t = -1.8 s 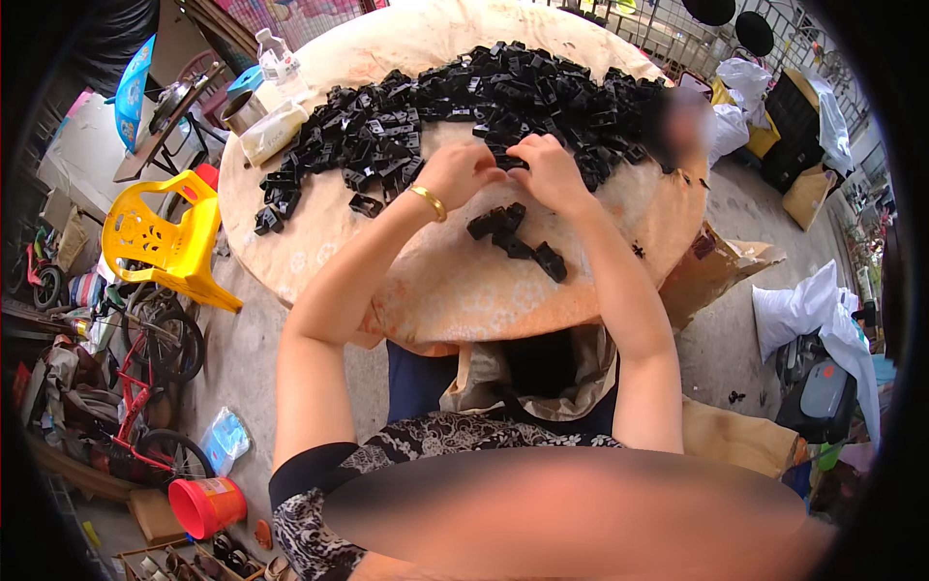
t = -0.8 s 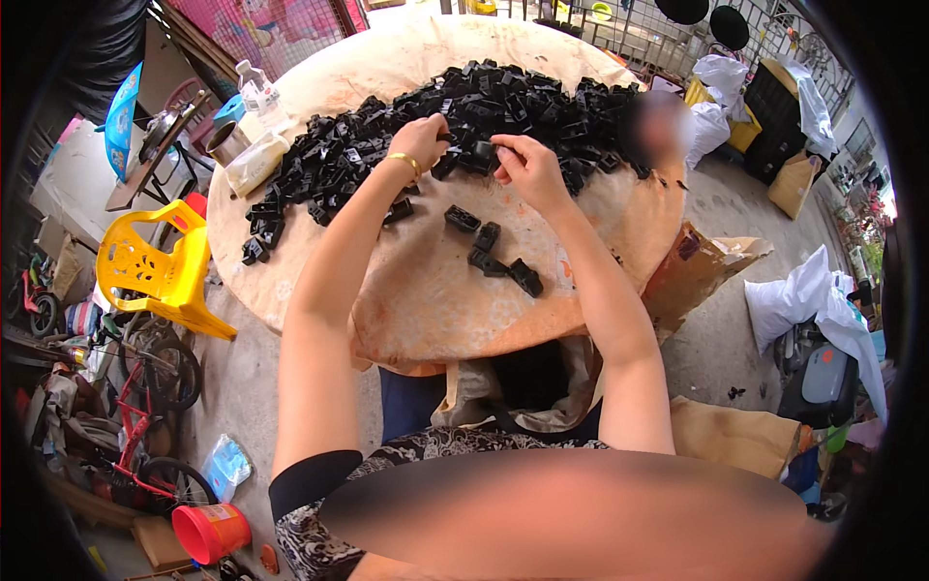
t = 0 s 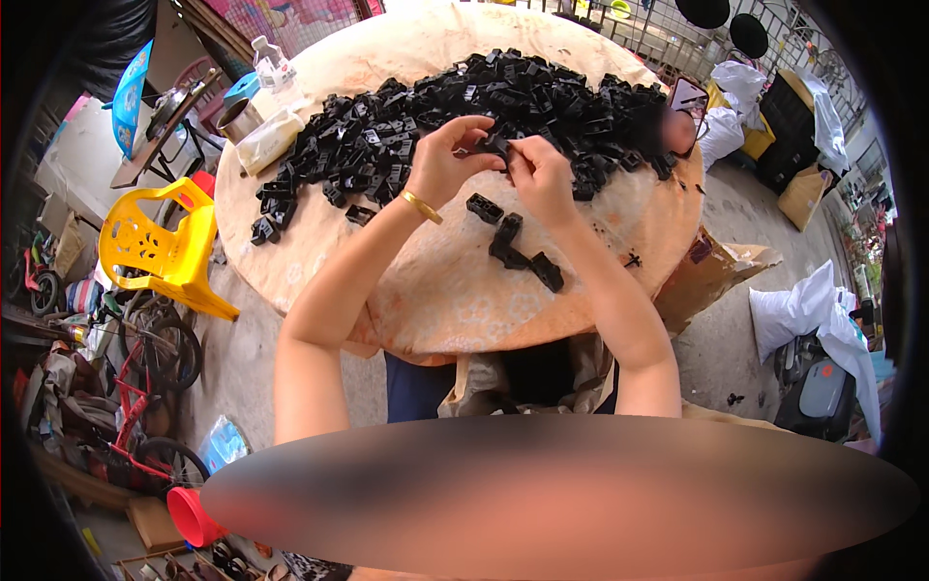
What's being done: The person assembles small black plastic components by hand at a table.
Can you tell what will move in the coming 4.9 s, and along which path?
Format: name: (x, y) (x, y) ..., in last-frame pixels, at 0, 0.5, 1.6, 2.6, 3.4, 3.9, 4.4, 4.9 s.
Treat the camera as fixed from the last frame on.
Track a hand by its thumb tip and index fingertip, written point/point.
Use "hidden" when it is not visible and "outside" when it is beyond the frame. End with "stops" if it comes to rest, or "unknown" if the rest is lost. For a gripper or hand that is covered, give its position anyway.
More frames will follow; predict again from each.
black plastic housing: hidden hidden (491, 142) (495, 146) (507, 197) stops
small black plastic insert: hidden hidden hidden hidden hidden hidden (552, 123) (524, 133)
left hand: (492, 160)/(488, 126) (486, 148)/(484, 119) (483, 147)/(487, 131) (492, 161)/(495, 132) (527, 217)/(531, 180) (514, 144)/(505, 132) (485, 126)/(488, 123) (447, 137)/(441, 129)
right hand: (511, 151)/(505, 145) (511, 137)/(501, 141) (533, 135)/(527, 124) (511, 155)/(506, 153) (520, 161)/(519, 139) (535, 172)/(529, 158) (559, 126)/(557, 119) (536, 138)/(531, 131)

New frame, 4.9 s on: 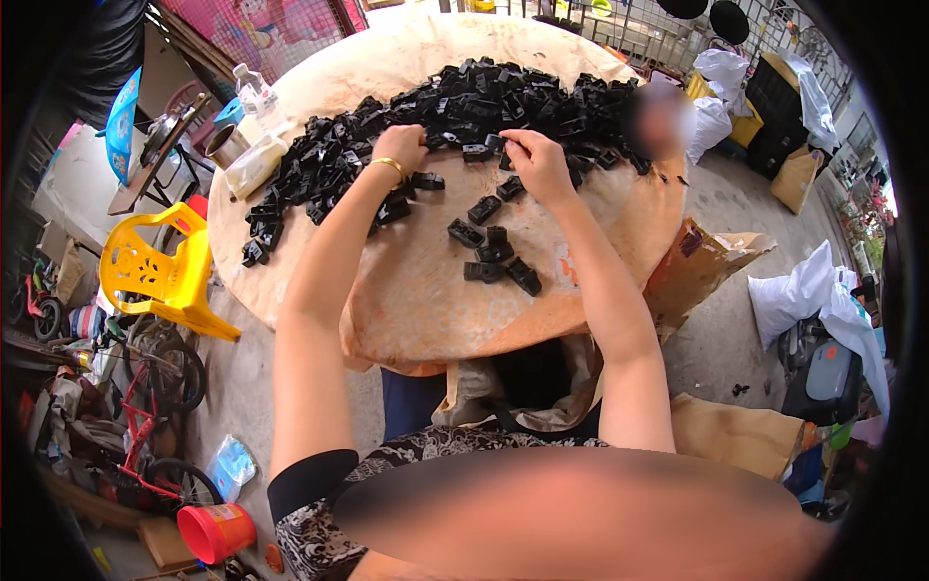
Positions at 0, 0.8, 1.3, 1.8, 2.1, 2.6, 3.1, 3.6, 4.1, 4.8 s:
black plastic housing: (425, 139) (467, 158) (465, 153) (465, 161) (459, 162) (480, 209) (486, 220) stops
small black plastic insert: (498, 141) (478, 158) (477, 161) (474, 166) (465, 164) hidden hidden hidden hidden hidden
black plastic housing: hidden hidden hidden hidden hidden hidden hidden hidden (447, 137) (459, 153)
small black plastic insert: hidden hidden hidden hidden hidden hidden hidden (504, 184) (500, 152) (472, 155)
left hand: (426, 150)/(419, 143) (456, 142)/(468, 147) (456, 168)/(462, 155) (456, 174)/(455, 158) (466, 178)/(460, 153) (476, 229)/(483, 202) (391, 131)/(392, 128) (401, 129)/(399, 125) (449, 144)/(443, 130) (459, 168)/(460, 150)
right hand: (510, 144)/(504, 138) (487, 155)/(474, 144) (481, 158)/(468, 158) (483, 165)/(477, 157) (480, 168)/(469, 152) (494, 185)/(481, 167) (482, 194)/(484, 186) (499, 186)/(498, 180) (500, 162)/(498, 135) (475, 169)/(472, 140)

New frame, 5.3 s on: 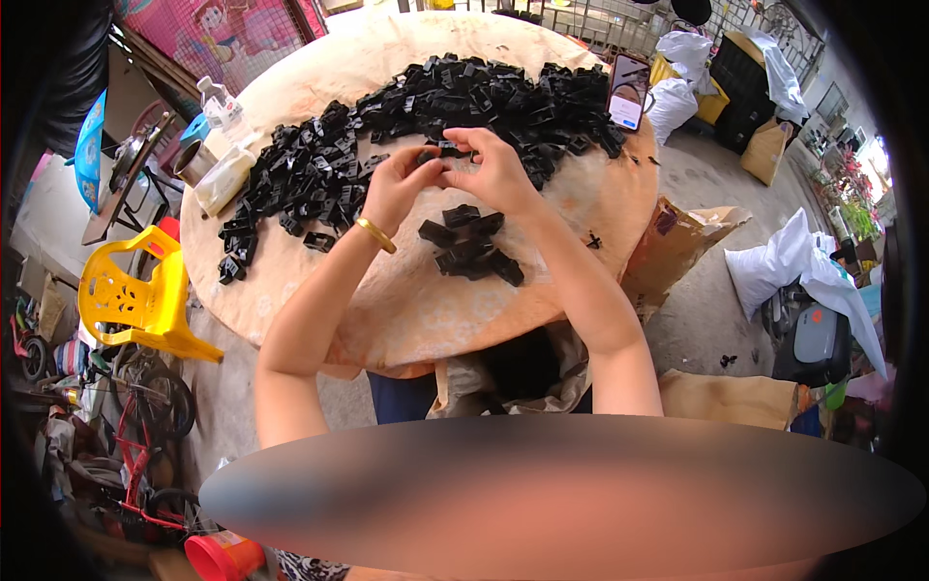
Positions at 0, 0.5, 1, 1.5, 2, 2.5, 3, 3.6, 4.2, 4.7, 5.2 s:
black plastic housing: (440, 153) (466, 196) hidden hidden hidden hidden hidden hidden hidden hidden hidden
small black plastic insert: hidden hidden hidden hidden hidden hidden hidden hidden (452, 137) (443, 145) (422, 162)
left hand: (435, 166)/(437, 152) (471, 198)/(471, 178) (470, 201)/(473, 196) (470, 201)/(472, 197) (468, 201)/(471, 199) (470, 200)/(474, 200) (475, 204)/(477, 197) (487, 206)/(486, 201) (389, 147)/(384, 144) (403, 151)/(405, 136) (407, 169)/(408, 150)
right hand: (442, 173)/(449, 132) (622, 117)/(628, 105) (560, 124)/(568, 113) (634, 118)/(661, 114) (618, 122)/(638, 115) (623, 119)/(643, 116) (591, 83)/(591, 77) (450, 113)/(442, 107) (455, 146)/(451, 131) (437, 156)/(436, 137) (421, 175)/(426, 161)

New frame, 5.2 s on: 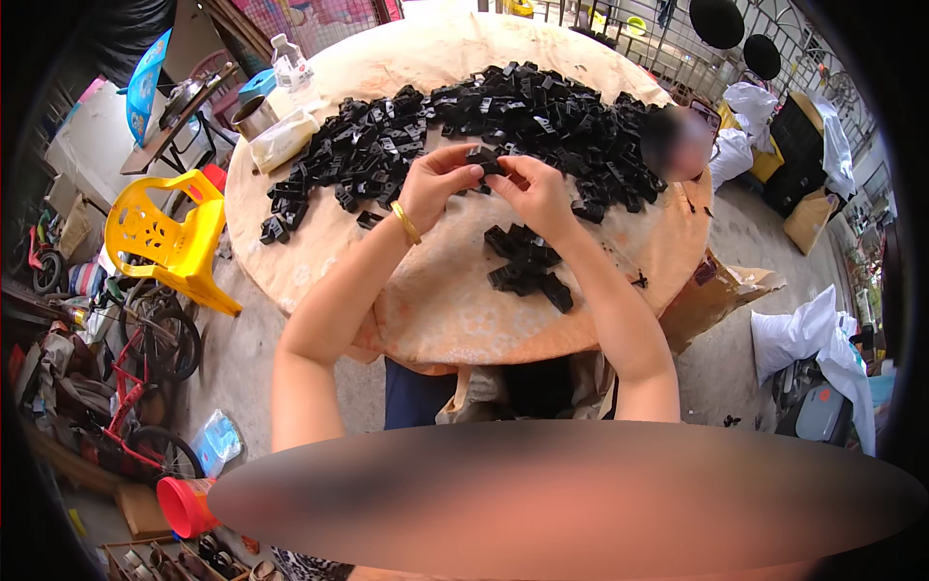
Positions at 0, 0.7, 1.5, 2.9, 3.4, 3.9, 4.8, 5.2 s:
black plastic housing: hidden hidden (495, 152) (482, 168) (510, 200) (537, 225) hidden hidden
small black plastic insert: hidden hidden (493, 193) (496, 170) hidden hidden hidden hidden
black plastic housing: hidden hidden hidden hidden hidden (459, 126) (485, 148) (486, 154)
small black plastic insert: hidden hidden hidden hidden hidden (540, 179) (498, 158) (497, 160)
left hand: (476, 167)/(480, 148) (473, 160)/(473, 152) (492, 163)/(493, 144) (492, 177)/(488, 154) (508, 211)/(523, 178) (465, 126)/(449, 118) (485, 166)/(487, 150) (485, 170)/(483, 147)
right hand: (490, 177)/(496, 164) (504, 159)/(498, 155) (500, 202)/(496, 186) (505, 155)/(506, 159) (546, 137)/(534, 146) (551, 177)/(547, 172) (502, 166)/(506, 157) (503, 172)/(507, 163)

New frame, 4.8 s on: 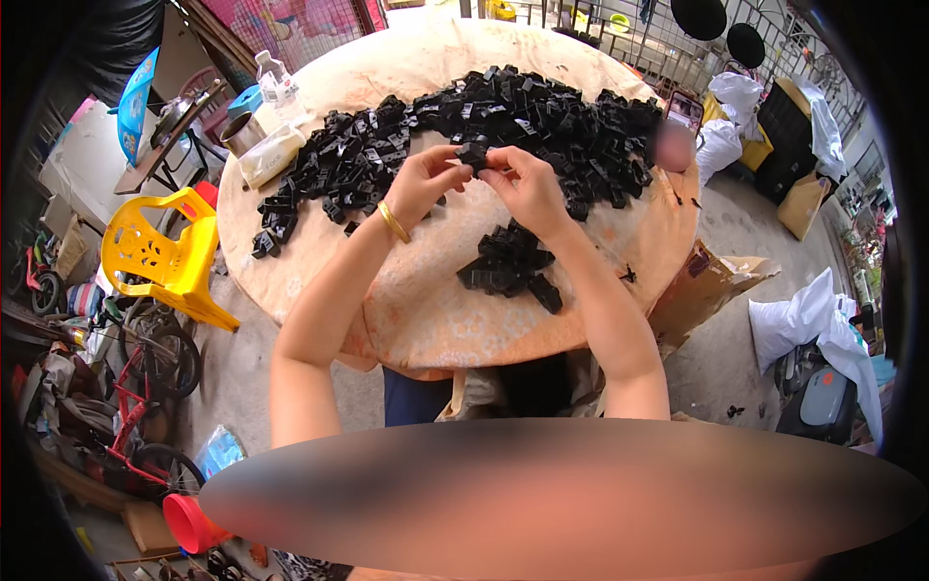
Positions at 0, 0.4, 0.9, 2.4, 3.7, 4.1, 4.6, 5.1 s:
black plastic housing: hidden hidden hidden (485, 144) (494, 210) hidden hidden hidden
left hand: (468, 171)/(470, 155) (468, 175)/(465, 153) (470, 172)/(474, 150) (491, 156)/(483, 140) (506, 222)/(506, 208) (477, 172)/(472, 157) (498, 187)/(489, 157) (484, 173)/(489, 166)
right hand: (485, 170)/(488, 162) (486, 176)/(490, 167) (470, 182)/(481, 154) (544, 189)/(553, 179) (512, 164)/(511, 139) (511, 170)/(504, 153) (504, 169)/(496, 144) (493, 164)/(493, 154)

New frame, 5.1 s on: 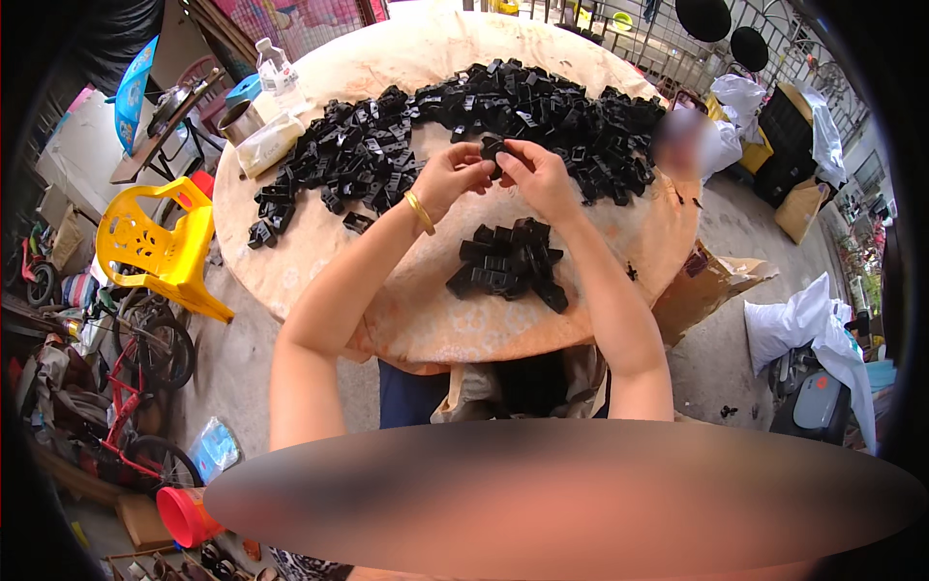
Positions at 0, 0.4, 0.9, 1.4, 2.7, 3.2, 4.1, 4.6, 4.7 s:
black plastic housing: hidden hidden hidden (512, 156) (472, 153) (479, 160) hidden hidden hidden
small black plastic insert: hidden hidden hidden (554, 162) (489, 159) (494, 165) hidden hidden hidden
small black plastic insert: hidden hidden hidden hidden hidden hidden (515, 167) (502, 156) (502, 151)
left hand: (488, 166)/(493, 159) (488, 157)/(487, 144) (493, 166)/(492, 142) (518, 166)/(514, 154) (473, 174)/(477, 150) (487, 170)/(486, 139) (483, 161)/(483, 150) (484, 153)/(491, 145) (489, 163)/(492, 148)
right hand: (498, 157)/(498, 147) (499, 165)/(502, 150) (521, 144)/(524, 129) (558, 169)/(560, 167) (496, 173)/(492, 143) (488, 171)/(498, 138) (527, 170)/(515, 149) (499, 164)/(495, 140) (500, 161)/(501, 136)

